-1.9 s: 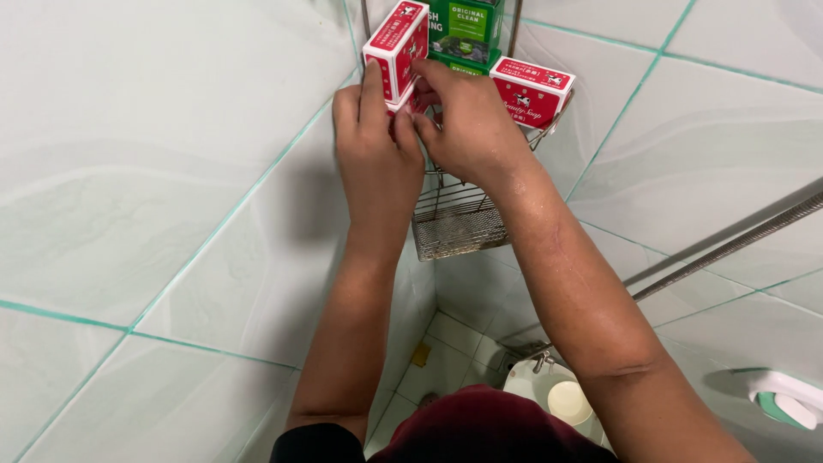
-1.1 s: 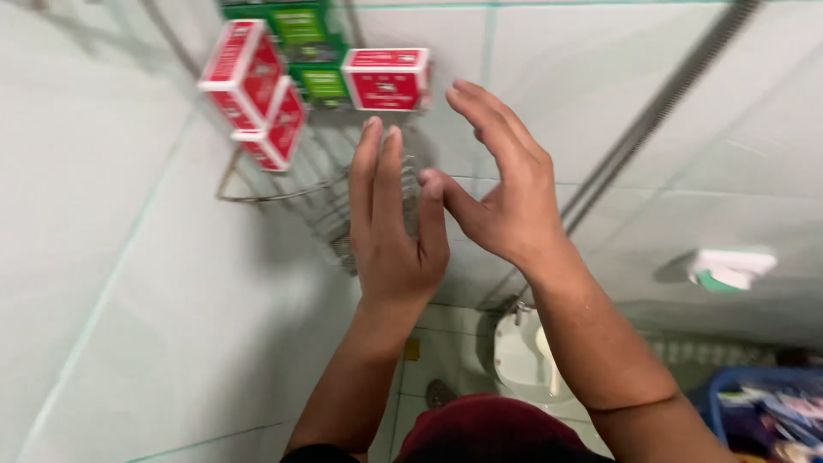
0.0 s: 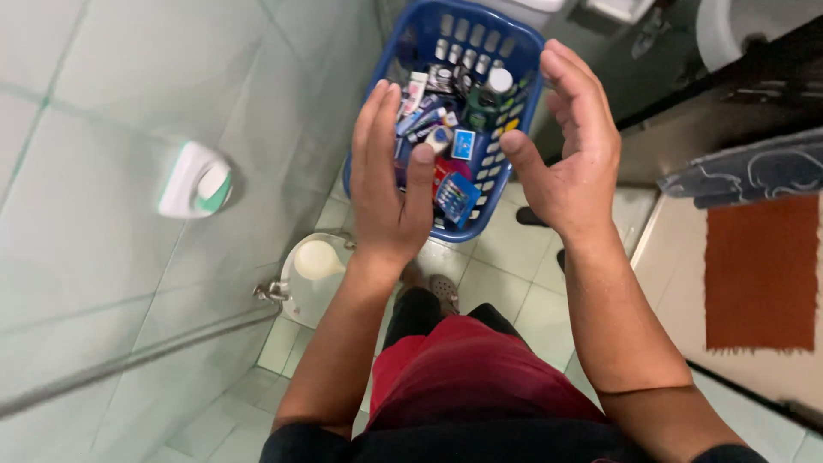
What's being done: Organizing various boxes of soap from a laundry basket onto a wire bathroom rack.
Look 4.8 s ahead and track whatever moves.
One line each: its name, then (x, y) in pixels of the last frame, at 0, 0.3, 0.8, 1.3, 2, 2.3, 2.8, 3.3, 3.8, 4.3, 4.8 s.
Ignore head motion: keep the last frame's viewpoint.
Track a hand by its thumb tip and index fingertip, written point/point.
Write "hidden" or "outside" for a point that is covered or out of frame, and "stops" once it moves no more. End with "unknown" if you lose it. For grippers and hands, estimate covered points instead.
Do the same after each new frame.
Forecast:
blue Beauty Soap box: (463, 144) (463, 144) (463, 144) (471, 139) (475, 108) (424, 71) (115, 221) outside outside outside outside
left hand: (425, 147)/(393, 97) (429, 75)/(422, 42) (469, 123)/(468, 116) (469, 141)/(462, 136) (471, 123)/(462, 107) (427, 99)/(406, 74) (175, 235)/(101, 241) outside outside outside outside
right hand: (498, 132)/(546, 70) (505, 86)/(541, 44) (473, 134)/(500, 112) (476, 147)/(488, 141) (478, 130)/(489, 104) (436, 100)/(439, 61) (187, 217)/(128, 182) outside outside outside outside

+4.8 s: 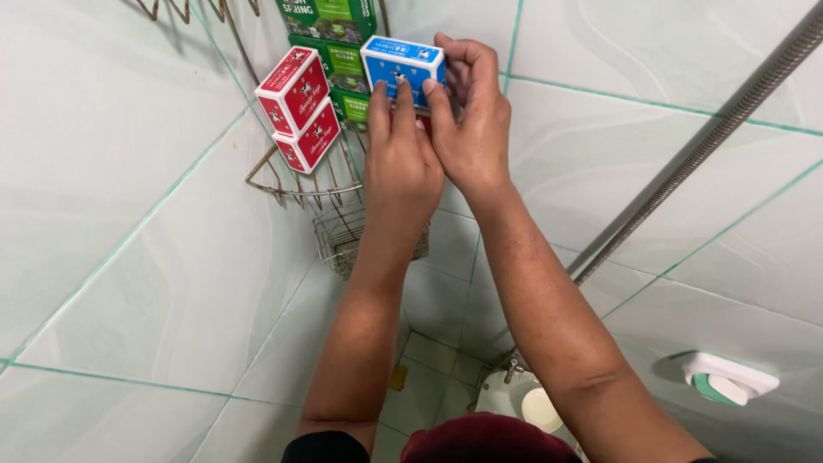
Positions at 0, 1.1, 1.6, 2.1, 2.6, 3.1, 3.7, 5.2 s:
blue Beauty Soap box: (404, 71) (455, 109) stops
left hand: (417, 122)/(404, 84) (559, 252)/(556, 196) outside outside outside outside outside outside
right hand: (430, 81)/(444, 46) (551, 273)/(636, 212) outside outside outside outside outside outside

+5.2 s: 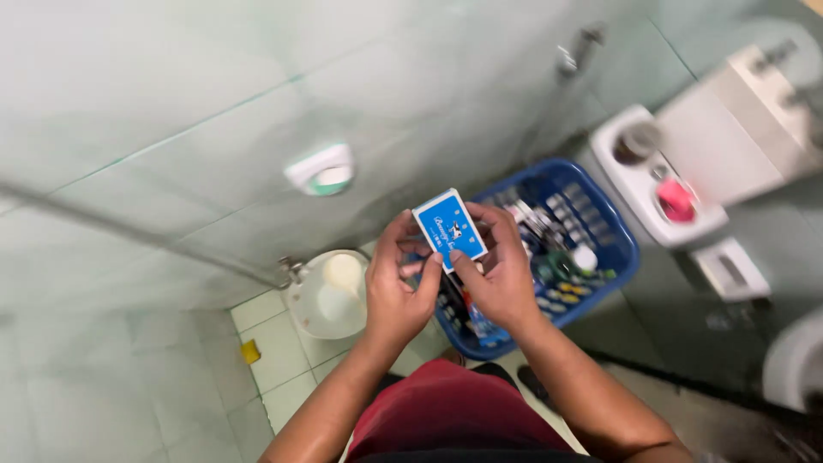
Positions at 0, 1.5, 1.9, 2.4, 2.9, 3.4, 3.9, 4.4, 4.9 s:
blue Beauty Soap box: (450, 230) outside outside outside outside outside outside outside outside
left hand: (438, 256)/(411, 212) outside outside outside outside outside outside outside outside
right hand: (456, 252)/(470, 207) outside outside outside outside outside outside outside outside

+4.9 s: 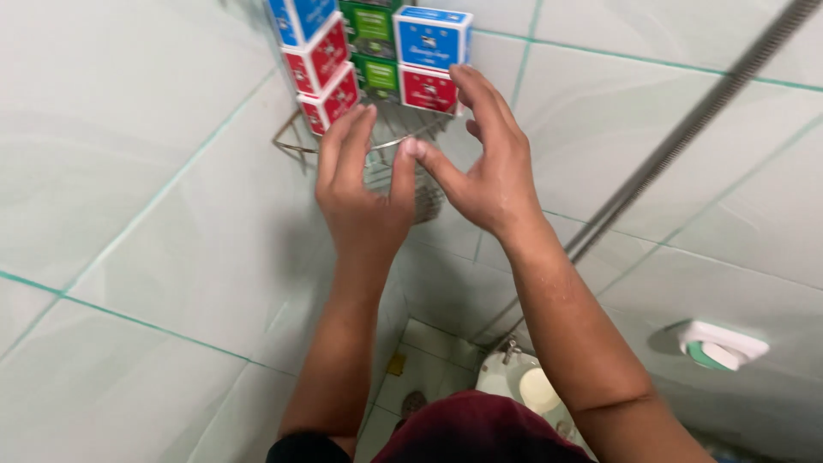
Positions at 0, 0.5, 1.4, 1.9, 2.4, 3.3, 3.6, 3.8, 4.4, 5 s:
left hand: (403, 144)/(370, 110) (546, 309)/(507, 259) outside outside outside outside outside outside outside outside
right hand: (416, 148)/(454, 66) (548, 307)/(606, 230) outside outside outside outside outside outside outside outside

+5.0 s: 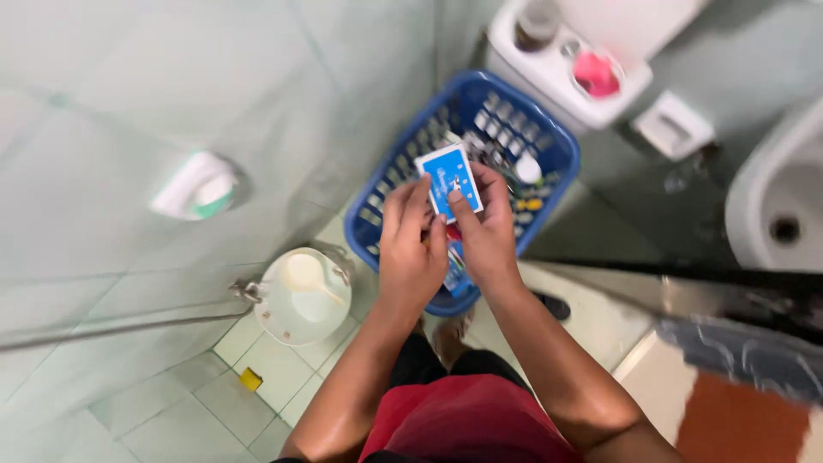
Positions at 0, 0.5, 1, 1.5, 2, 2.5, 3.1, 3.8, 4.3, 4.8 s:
blue Beauty Soap box: (450, 183) (146, 283) outside outside outside hidden outside hidden hidden hidden
left hand: (439, 217)/(432, 178) (203, 309)/(67, 311) outside outside outside outside outside outside outside outside
right hand: (456, 193)/(467, 169) (188, 273)/(188, 220) outside outside outside outside outside outside outside outside

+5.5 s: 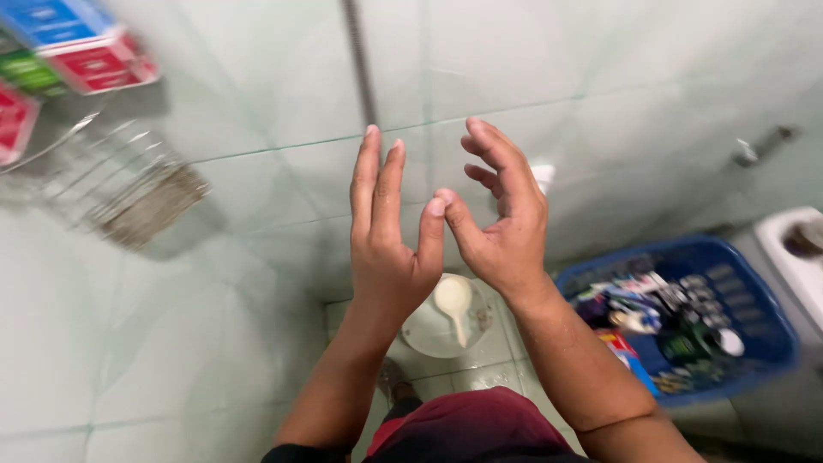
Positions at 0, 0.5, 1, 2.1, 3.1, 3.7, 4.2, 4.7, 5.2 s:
blue Beauty Soap box: (58, 22) (58, 22) (58, 22) (58, 22) (53, 2) outside (4, 75) (10, 86) outside
blue Beauty Soap box: outside outside outside outside (7, 42) outside stops
left hand: (434, 196)/(399, 143) (153, 122)/(72, 82) (83, 29)/outside (23, 41)/outside (95, 87)/(67, 64) (1, 113)/outside (18, 117)/outside (35, 127)/(2, 102) (36, 123)/(1, 103)
right hand: (442, 189)/(475, 123) (173, 115)/(170, 31) (101, 30)/outside outside (92, 21)/outside (46, 7)/outside (28, 110)/(7, 69) (42, 120)/(1, 105) (57, 122)/outside

